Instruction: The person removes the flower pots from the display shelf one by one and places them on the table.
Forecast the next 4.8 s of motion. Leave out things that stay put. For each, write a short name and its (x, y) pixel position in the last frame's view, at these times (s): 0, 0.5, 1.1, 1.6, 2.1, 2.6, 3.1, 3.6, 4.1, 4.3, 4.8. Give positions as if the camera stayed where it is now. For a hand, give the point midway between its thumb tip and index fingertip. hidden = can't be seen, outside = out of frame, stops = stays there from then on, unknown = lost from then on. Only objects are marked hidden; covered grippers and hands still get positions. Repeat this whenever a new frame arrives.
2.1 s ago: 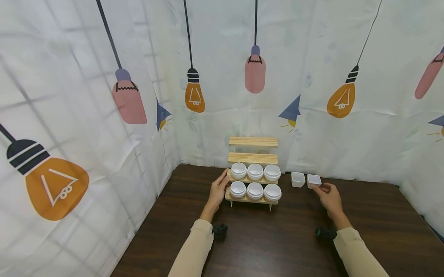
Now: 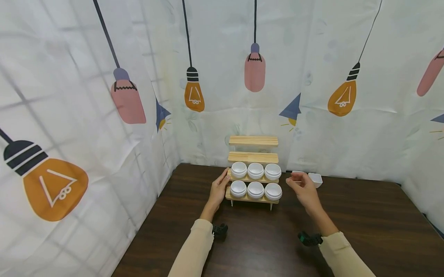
right hand: (284, 178) (277, 175) (273, 171) (269, 169) stops

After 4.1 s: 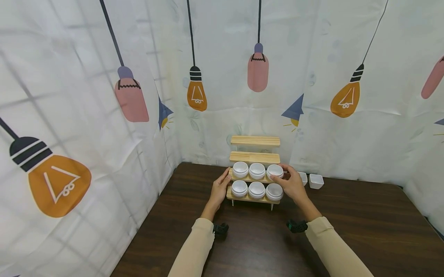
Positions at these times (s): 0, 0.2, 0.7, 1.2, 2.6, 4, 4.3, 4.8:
round white flower pot: (275, 172) (275, 172) (276, 173) (277, 173) (283, 177) (290, 179) stops
right hand: (269, 171) (270, 171) (271, 172) (272, 173) (278, 175) (285, 178) stops

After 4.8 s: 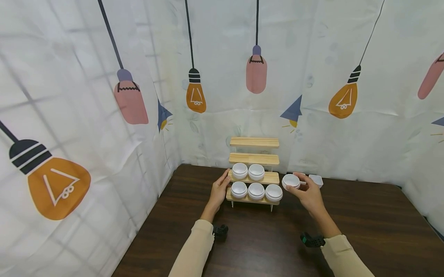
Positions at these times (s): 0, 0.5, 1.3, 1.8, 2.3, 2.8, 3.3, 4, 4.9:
round white flower pot: (291, 182) (293, 184) (296, 187) (298, 189) (299, 190) stops
right hand: (286, 181) (288, 182) (291, 187) (293, 188) (294, 190) stops

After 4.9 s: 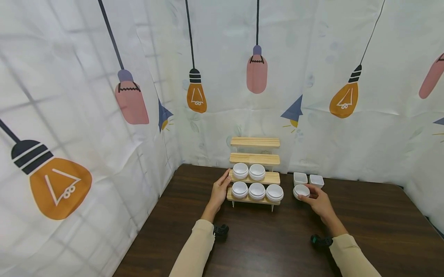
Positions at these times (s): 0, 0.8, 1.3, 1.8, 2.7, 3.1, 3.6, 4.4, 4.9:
right hand: (296, 192) (297, 192) (297, 192) (297, 192) (304, 194) (288, 187) (271, 181) (259, 172) (255, 171)

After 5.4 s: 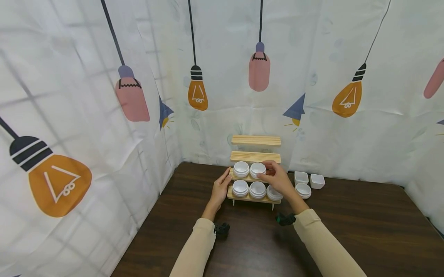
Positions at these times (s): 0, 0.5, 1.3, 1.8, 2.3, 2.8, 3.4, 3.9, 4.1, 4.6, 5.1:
round white flower pot: (257, 170) (258, 170) (258, 171) (258, 171) (259, 172) (263, 171) (269, 172) (275, 174) (277, 175) (283, 179) (288, 181)
right hand: (253, 169) (253, 169) (252, 169) (252, 169) (254, 170) (257, 169) (263, 170) (269, 173) (271, 174) (278, 179) (283, 181)

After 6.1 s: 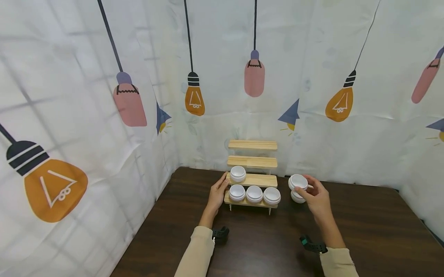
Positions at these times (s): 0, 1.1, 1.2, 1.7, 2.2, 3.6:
round white flower pot: (298, 183) (314, 186) (315, 187) (318, 192) (318, 196) (317, 196)
right hand: (294, 183) (312, 186) (312, 187) (316, 191) (315, 195) (314, 197)

